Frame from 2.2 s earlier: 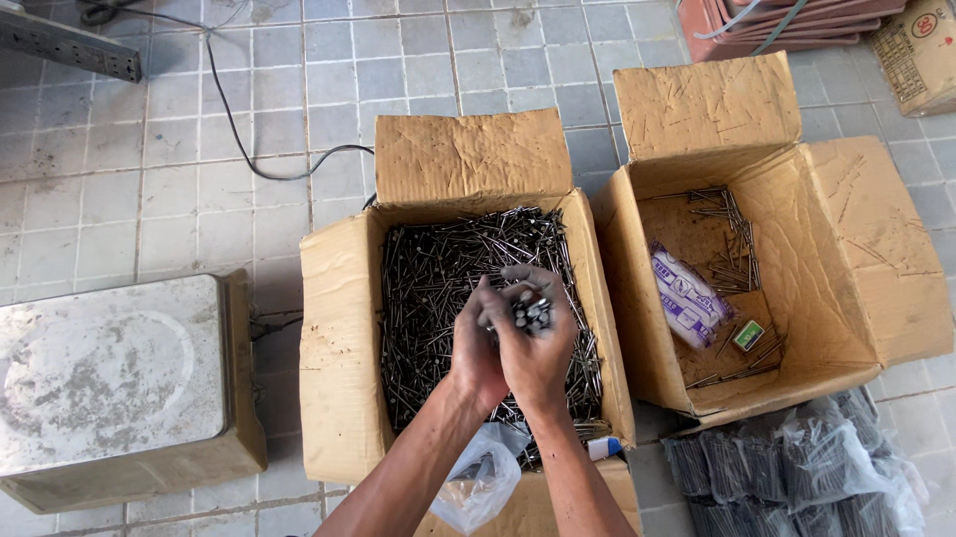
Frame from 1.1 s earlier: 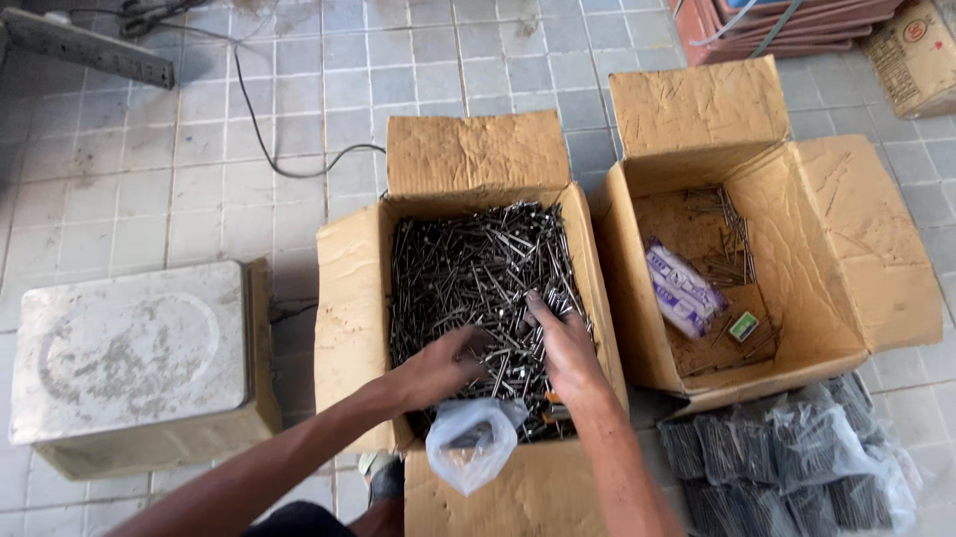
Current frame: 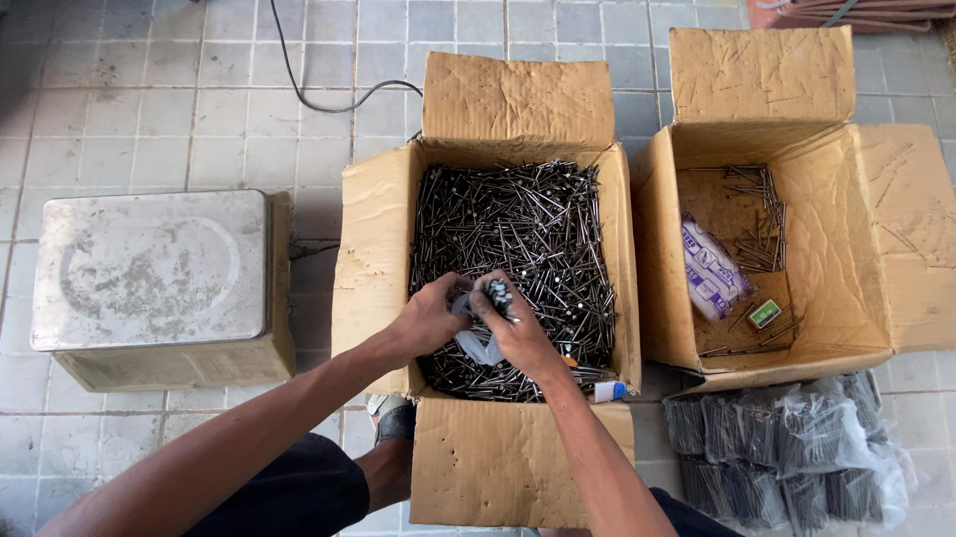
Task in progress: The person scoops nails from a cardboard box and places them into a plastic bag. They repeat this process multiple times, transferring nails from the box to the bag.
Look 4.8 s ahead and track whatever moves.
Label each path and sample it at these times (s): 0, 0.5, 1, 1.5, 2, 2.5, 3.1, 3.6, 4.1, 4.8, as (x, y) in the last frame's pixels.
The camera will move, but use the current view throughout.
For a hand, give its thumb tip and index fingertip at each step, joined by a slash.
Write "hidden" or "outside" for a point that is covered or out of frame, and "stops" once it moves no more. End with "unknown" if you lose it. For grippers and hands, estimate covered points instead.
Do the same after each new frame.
translucent plastic bag: (478, 340) (469, 331) (471, 339) (484, 343) (497, 348) (498, 337) (500, 352) (496, 360) (509, 358) (516, 347)
handful of steel nails: (499, 297) (480, 318) hidden hidden hidden hidden hidden hidden hidden hidden
left hand: (478, 332)/(478, 297) (467, 322)/(467, 300) (477, 341)/(486, 312) (492, 333)/(499, 305) (504, 338)/(514, 308) (495, 331)/(506, 305) (482, 358)/(500, 325) (478, 363)/(472, 346) (478, 350)/(463, 343) (472, 286)/(467, 305)
right hand: (474, 301)/(473, 309) (470, 329)/(465, 319) (472, 339)/(482, 352) (489, 346)/(490, 350) (490, 357)/(494, 350) (502, 340)/(516, 352) (526, 373)/(526, 388) (525, 363)/(535, 348) (553, 326)/(570, 324) (487, 264)/(466, 222)

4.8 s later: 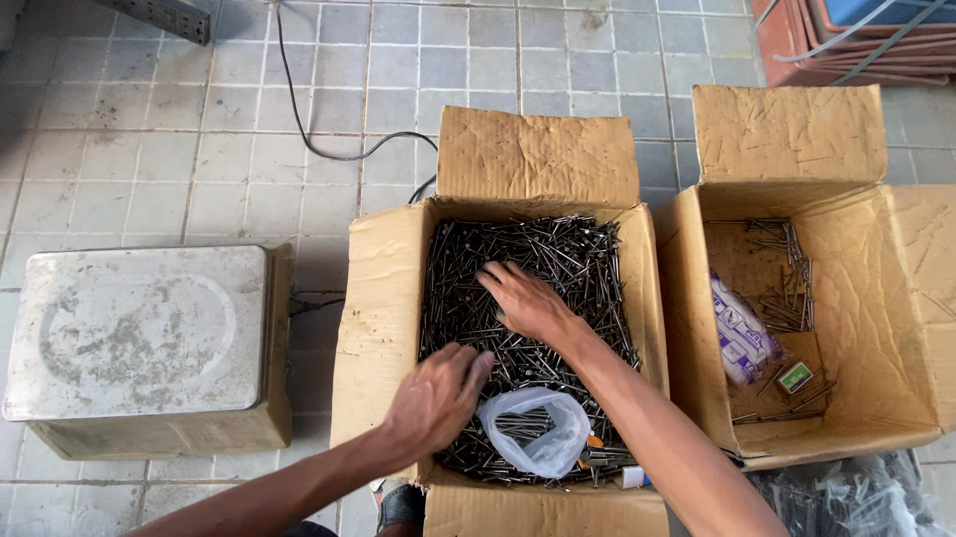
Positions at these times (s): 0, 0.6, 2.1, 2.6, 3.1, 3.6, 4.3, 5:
handful of steel nails: hidden hidden hidden hidden hidden (548, 275) (553, 286) (569, 271)
left hand: (490, 365)/(483, 383) (478, 359)/(474, 359) (481, 364)/(473, 362) (481, 363)/(475, 361) (483, 349)/(478, 325) (531, 294)/(506, 285) (549, 255)/(550, 274) (595, 277)/(570, 257)
right hand: (500, 324)/(480, 280) (503, 303)/(471, 293) (509, 305)/(482, 299) (506, 304)/(490, 297) (536, 301)/(523, 299) (553, 307)/(555, 294) (542, 333)/(533, 313) (528, 324)/(524, 299)

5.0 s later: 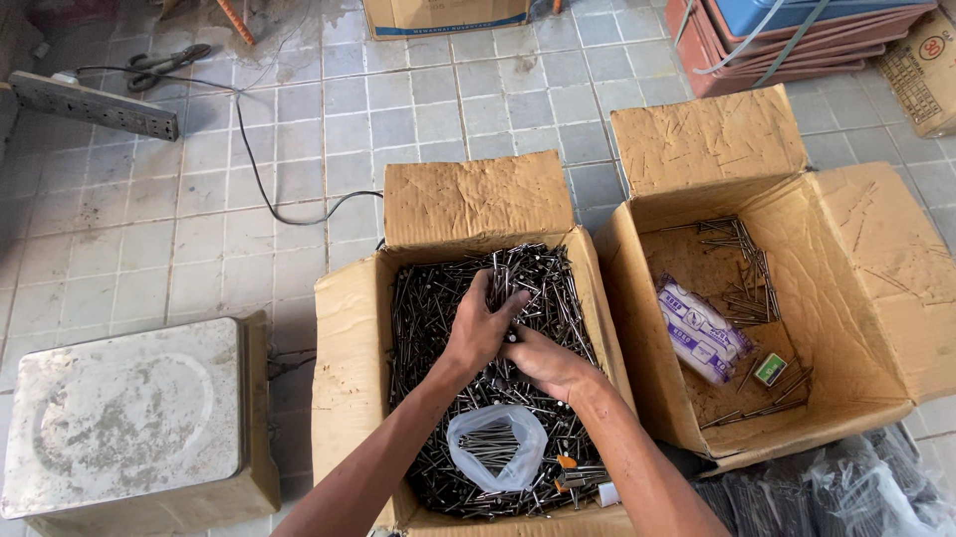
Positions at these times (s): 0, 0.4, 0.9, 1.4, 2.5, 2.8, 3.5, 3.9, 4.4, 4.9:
handful of steel nails: (509, 298) (499, 303) (499, 300) (507, 298) (514, 294) (512, 301) (523, 304) (527, 309) (522, 320) (527, 292)
left hand: (529, 300)/(509, 285) (511, 290)/(503, 279) (503, 284)/(509, 283) (519, 283)/(524, 288) (524, 292)/(518, 290) (522, 302)/(510, 282) (515, 323)/(501, 266) (519, 338)/(524, 313) (494, 330)/(493, 295) (498, 289)/(531, 303)
right hand: (477, 354)/(476, 330) (477, 318)/(469, 321) (497, 307)/(481, 313) (485, 322)/(468, 337) (490, 313)/(480, 325) (493, 329)/(489, 328) (511, 294)/(505, 317) (526, 296)/(518, 319) (519, 300)/(514, 308) (477, 301)/(505, 288)

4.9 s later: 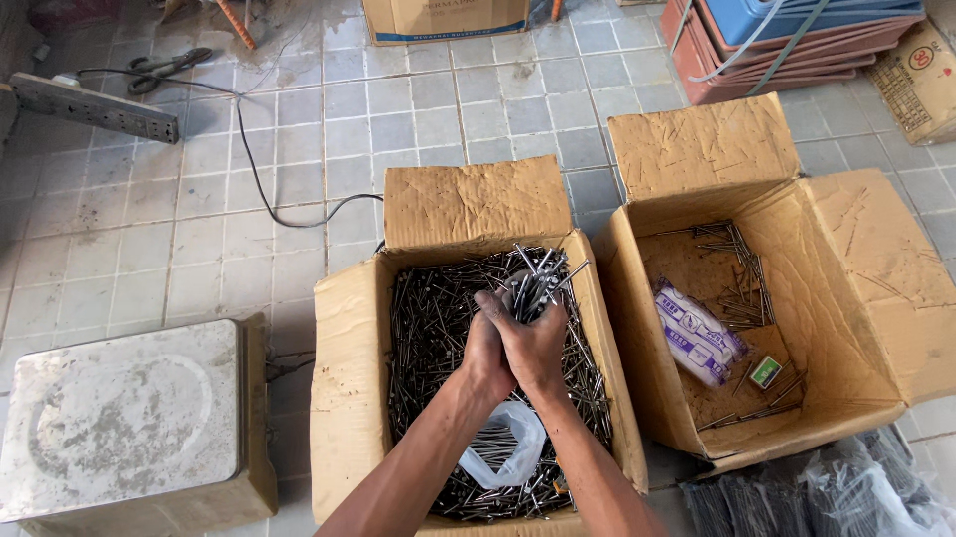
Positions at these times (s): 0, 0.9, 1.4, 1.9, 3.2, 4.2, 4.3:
handful of steel nails: (529, 294) (530, 296) (519, 307) (522, 310) (516, 329) (529, 321) (530, 322)
left hand: (500, 290)/(532, 305) (492, 300)/(517, 313) (493, 302)/(520, 308) (498, 300)/(525, 301) (515, 315)/(514, 336) (504, 313)/(529, 336) (497, 314)/(525, 336)
right hand: (480, 302)/(506, 290) (481, 299)/(508, 281) (468, 307)/(490, 303) (477, 304)/(495, 305) (492, 297)/(498, 316) (514, 306)/(514, 309) (518, 305)/(517, 310)

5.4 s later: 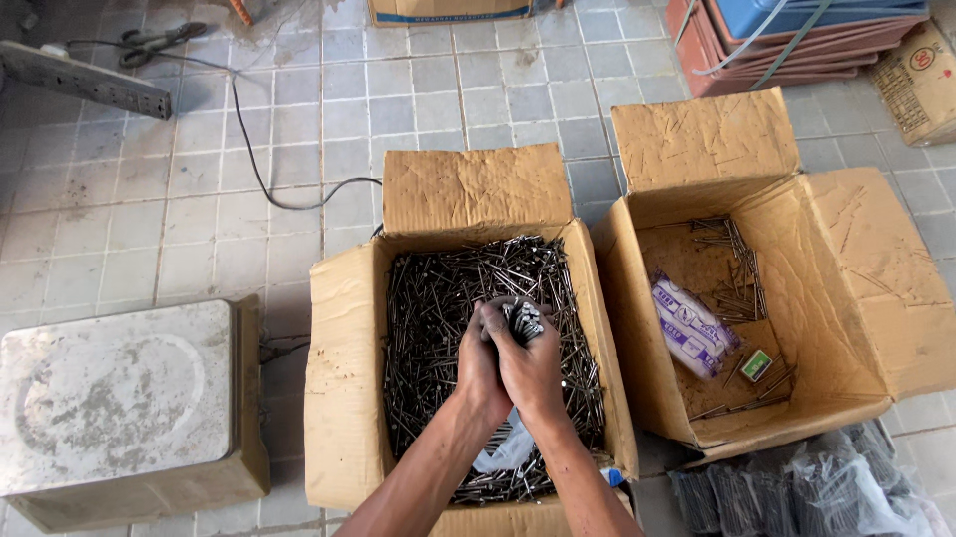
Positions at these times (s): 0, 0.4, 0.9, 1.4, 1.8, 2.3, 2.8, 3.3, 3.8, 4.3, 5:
translucent plastic bag: (506, 443) (506, 443) (463, 441) (454, 440) (473, 441) (484, 449) (493, 456) (478, 481) (480, 469) (493, 445) (493, 445)
handful of steel nails: (521, 319) (549, 357) (478, 391) hidden hidden hidden hidden hidden hidden hidden hidden
left hand: (492, 292)/(515, 305) (507, 352)/(510, 346) (462, 406)/(463, 395) (454, 422)/(462, 399) (458, 456)/(480, 412) (481, 453)/(500, 405) (471, 471)/(465, 438) (456, 492)/(458, 472) (437, 462)/(446, 448) (453, 407)/(452, 397) (456, 369)/(463, 366)
right hand: (513, 300)/(501, 309) (542, 333)/(530, 350) (446, 410)/(448, 415) (461, 452)/(457, 416) (460, 452)/(474, 459) (472, 455)/(481, 459) (512, 465)/(540, 417) (516, 486)/(517, 495) (520, 470)/(533, 478) (546, 390)/(542, 370) (507, 382)/(506, 327)

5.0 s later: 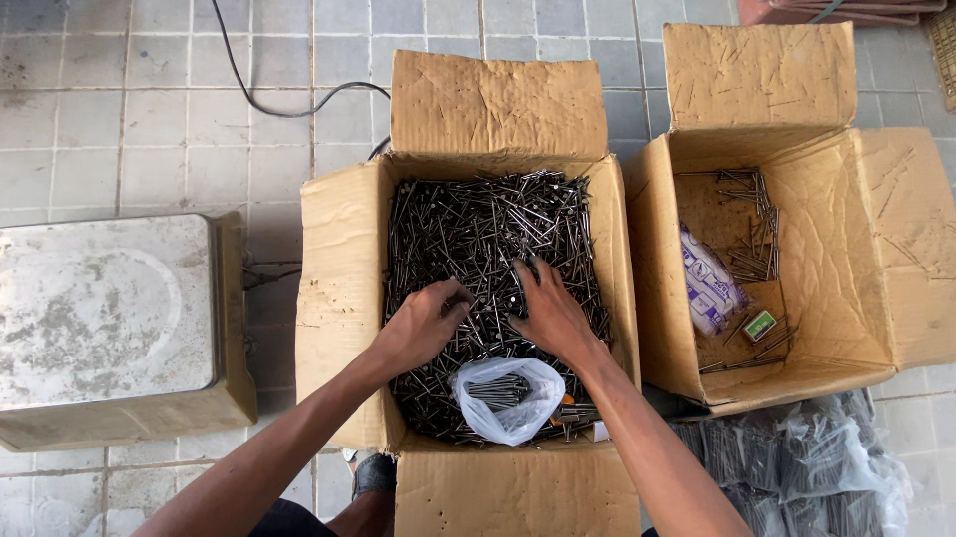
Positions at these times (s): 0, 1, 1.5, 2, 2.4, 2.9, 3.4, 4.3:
handful of steel nails: hidden hidden hidden hidden hidden (543, 251) (509, 243) (508, 233)
left hand: (465, 310)/(472, 308) (471, 307)/(476, 299) (470, 305)/(477, 300) (472, 307)/(478, 302) (471, 305)/(475, 299) (479, 276)/(490, 299) (508, 223)/(501, 227) (516, 212)/(513, 212)
right hand: (513, 326)/(517, 269) (505, 313)/(520, 274) (502, 321)/(521, 287) (522, 310)/(523, 297) (530, 317)/(539, 303) (559, 254)/(551, 261) (520, 262)/(521, 261) (521, 258)/(510, 257)

